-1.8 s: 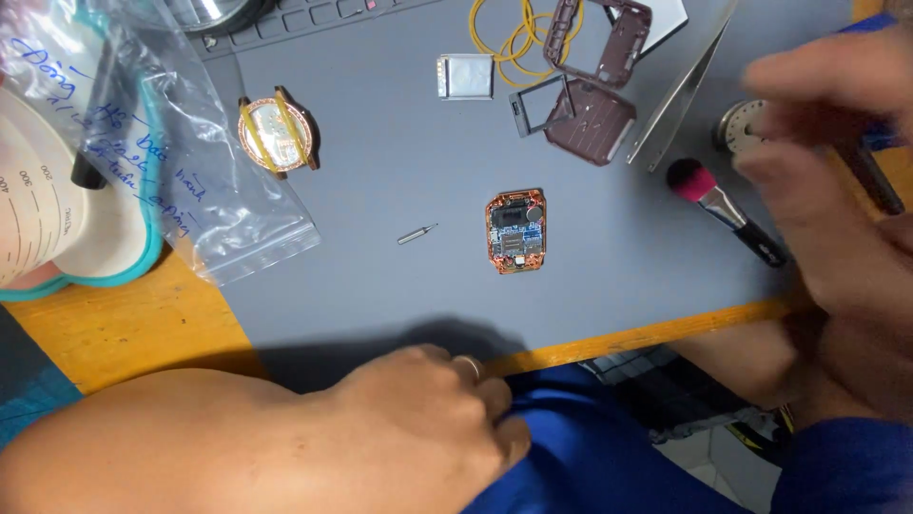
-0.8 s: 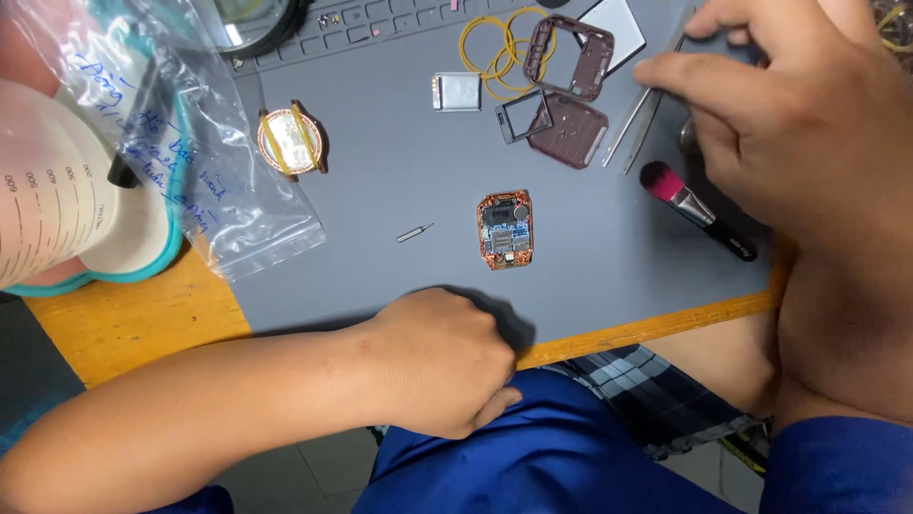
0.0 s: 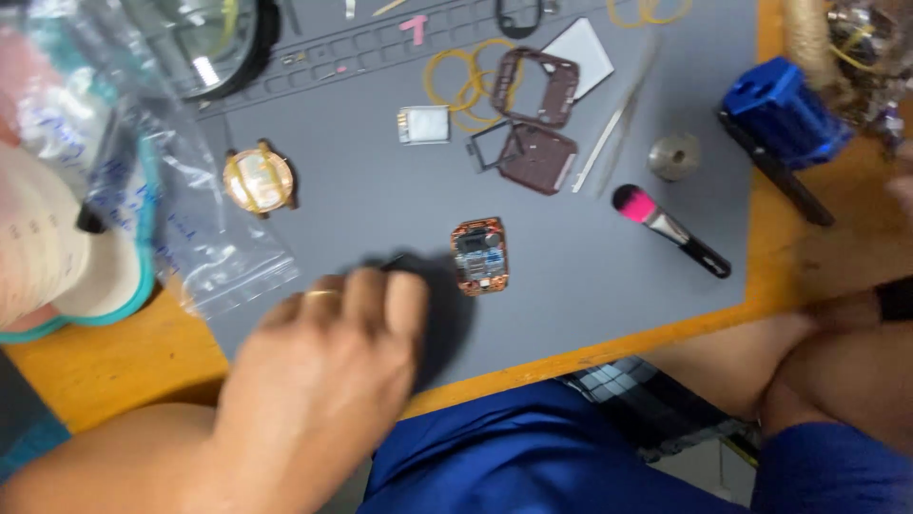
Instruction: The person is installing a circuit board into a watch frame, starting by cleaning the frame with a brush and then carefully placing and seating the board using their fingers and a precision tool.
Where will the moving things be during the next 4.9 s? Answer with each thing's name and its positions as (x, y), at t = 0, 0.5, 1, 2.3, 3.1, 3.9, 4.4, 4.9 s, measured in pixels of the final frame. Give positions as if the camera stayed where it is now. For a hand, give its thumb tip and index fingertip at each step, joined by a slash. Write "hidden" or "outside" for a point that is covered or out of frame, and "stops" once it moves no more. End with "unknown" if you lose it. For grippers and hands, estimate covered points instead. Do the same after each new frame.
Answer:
dark grey precision screwdriver: (778, 171) (773, 145) (754, 126) hidden hidden (833, 139) (861, 140) (749, 171)
dark metal screwdriver bit: hidden (737, 112) (731, 103) (718, 89) (711, 84) stops
left hand: (376, 318)/(388, 320) (372, 263)/(376, 280) (457, 238)/(469, 143) (362, 206)/(369, 228) (309, 139)/(327, 115) unknown
right hand: (863, 191)/(850, 173) (794, 179)/(813, 187) (754, 141)/(770, 122) (731, 96)/(737, 95) (724, 85)/(724, 79) (775, 84)/(780, 65) (852, 117)/(829, 43) (788, 201)/(778, 130)

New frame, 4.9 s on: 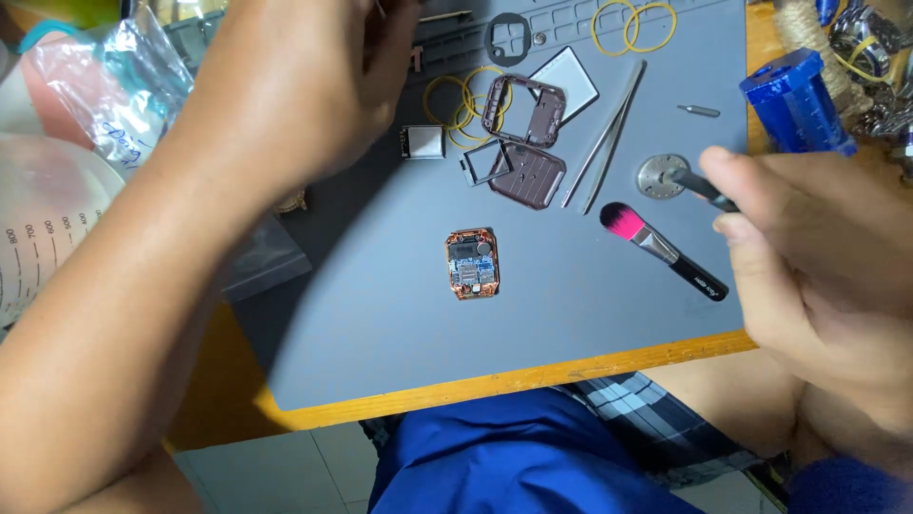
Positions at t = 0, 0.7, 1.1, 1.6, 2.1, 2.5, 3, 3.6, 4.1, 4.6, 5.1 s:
dark grey precision screwdriver: (709, 191) (572, 247) (692, 255) (718, 140) (700, 149) (673, 248) (604, 352) (628, 353) (637, 350) (665, 321) (544, 275)
right hand: (741, 221)/(723, 154) (625, 274)/(598, 260) (706, 240)/(672, 227) (652, 138)/(660, 110) (608, 146)/(613, 121) (621, 242)/(600, 205) (547, 322)/(546, 298) (561, 327)/(566, 303) (563, 331)/(570, 284) (597, 314)/(595, 265) (481, 268)/(489, 240)

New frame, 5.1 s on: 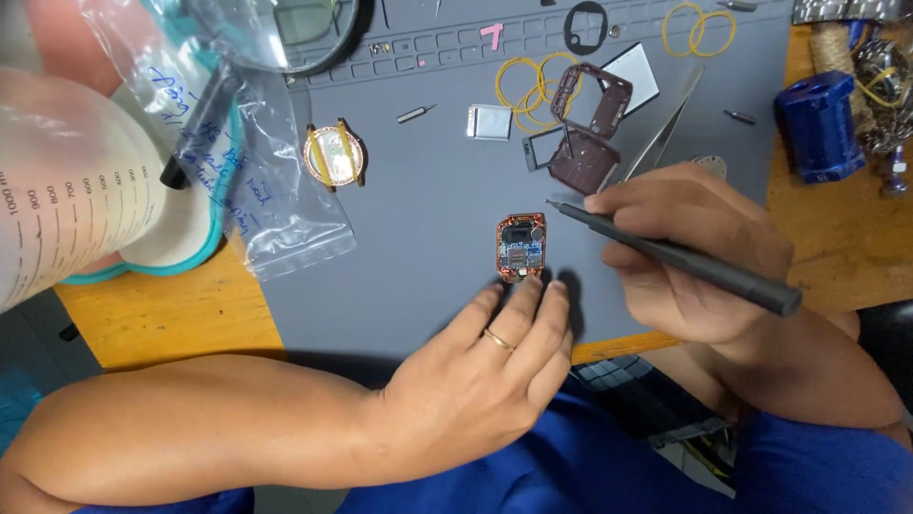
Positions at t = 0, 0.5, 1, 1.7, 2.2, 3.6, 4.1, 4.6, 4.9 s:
dark grey precision screwdriver: (682, 258) (669, 266) (660, 272) (657, 281) (659, 291) (656, 286) (623, 241) (628, 248) (619, 252)
copper watch frame with circuit board: (521, 247) (526, 229) stops
left hand: (547, 361)/(567, 312) (543, 305)/(557, 263) (545, 289)/(538, 274) (539, 285)/(532, 273) (541, 287)/(531, 282) (546, 285)/(538, 271) (541, 291)/(539, 269) stops
right hand: (602, 249)/(619, 221) (594, 250)/(612, 223) (592, 254)/(608, 232) (588, 279)/(600, 235) (589, 281)/(600, 242) (562, 270)/(583, 259) (596, 252)/(668, 246) (599, 271)/(663, 264) (595, 276)/(657, 269)

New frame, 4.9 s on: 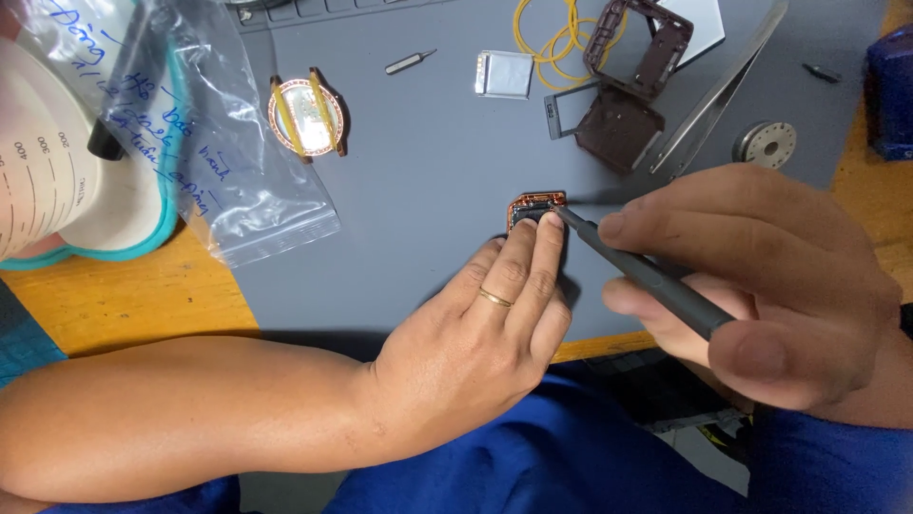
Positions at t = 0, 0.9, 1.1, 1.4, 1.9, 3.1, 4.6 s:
right hand: (617, 297)/(725, 341) (625, 287)/(729, 322) (645, 300)/(747, 318) (636, 318)/(726, 336) (611, 302)/(690, 352) (614, 309)/(711, 327) (586, 274)/(607, 239)

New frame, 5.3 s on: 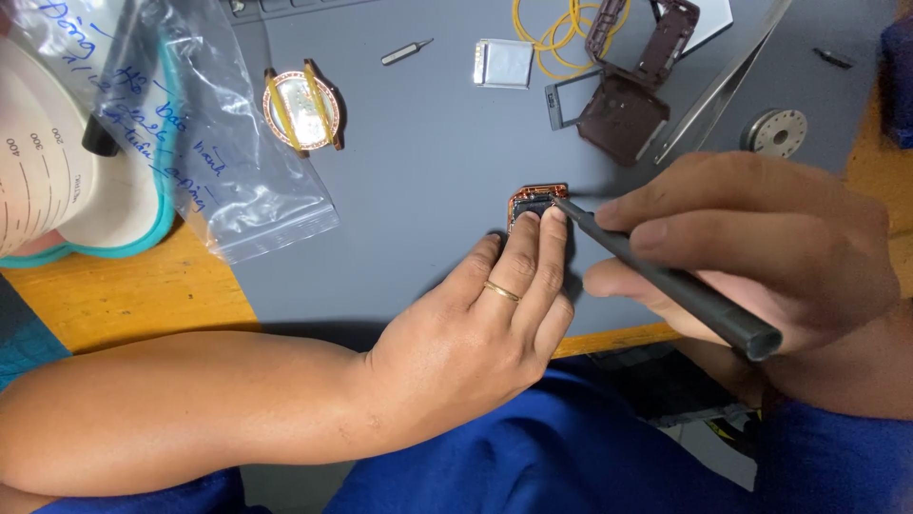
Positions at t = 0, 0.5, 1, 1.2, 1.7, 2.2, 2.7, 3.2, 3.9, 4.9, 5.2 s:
dark grey precision screwdriver: (678, 286) (683, 273) (664, 299) (661, 303) (672, 292) (668, 301) stops
left hand: (547, 295)/(538, 270) (550, 299)/(547, 263) (550, 297)/(550, 263) (558, 303)/(549, 267) (547, 294)/(545, 267) (552, 287)/(547, 268) (553, 293)/(552, 263) (552, 290)/(556, 258) (558, 297)/(562, 261) (556, 307)/(563, 249) (556, 306)/(556, 253)
right hand: (585, 288)/(646, 241) (611, 279)/(601, 226) (601, 291)/(610, 255) (590, 288)/(611, 252) (604, 266)/(607, 235) (583, 281)/(619, 246) (583, 291)/(615, 260) (580, 293)/(619, 255) (578, 295)/(615, 259) (583, 301)/(613, 256) (587, 298)/(617, 258)

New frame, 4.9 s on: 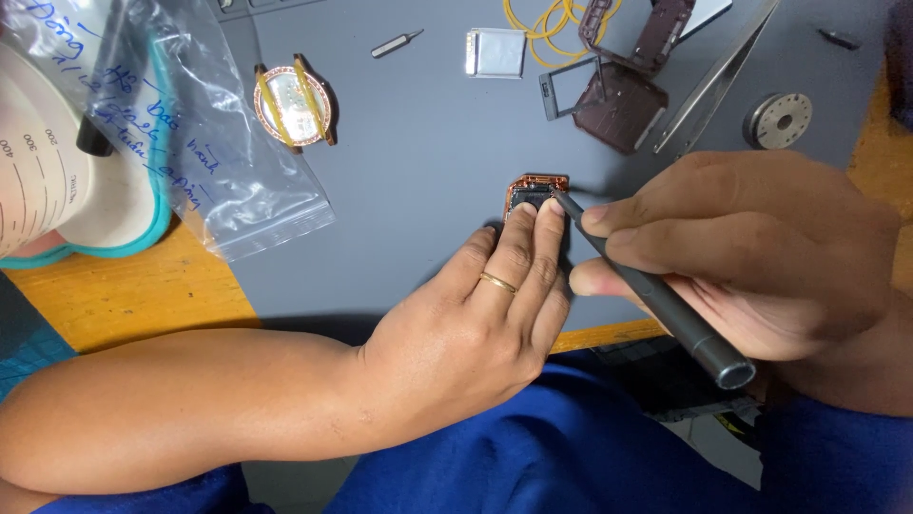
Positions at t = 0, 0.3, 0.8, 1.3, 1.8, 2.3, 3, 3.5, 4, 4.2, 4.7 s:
dark grey precision screwdriver: (659, 297) (659, 296) (658, 299) (834, 83) outside (859, 131) (866, 179) (883, 322) (859, 278) (872, 274) (847, 277)
copper watch frame with circuit board: (536, 198) (538, 198) (537, 198) (538, 200) (544, 197) (554, 219) stops
left hand: (549, 302)/(556, 243) (548, 301)/(549, 247) (547, 307)/(550, 248) (546, 306)/(545, 262) (585, 314)/(573, 268) (510, 129)/(541, 79) (535, 150)/(559, 138) (515, 168)/(501, 188) (502, 104)/(496, 187) (513, 127)/(499, 172) (529, 157)/(556, 155)
right hand: (576, 295)/(605, 249) (581, 293)/(610, 251) (581, 293)/(608, 250) (828, 78)/(835, 128) outside (912, 161)/outside (898, 222)/outside (759, 311)/(898, 304) (765, 260)/(887, 253) (811, 266)/(899, 241) (744, 263)/(872, 271)

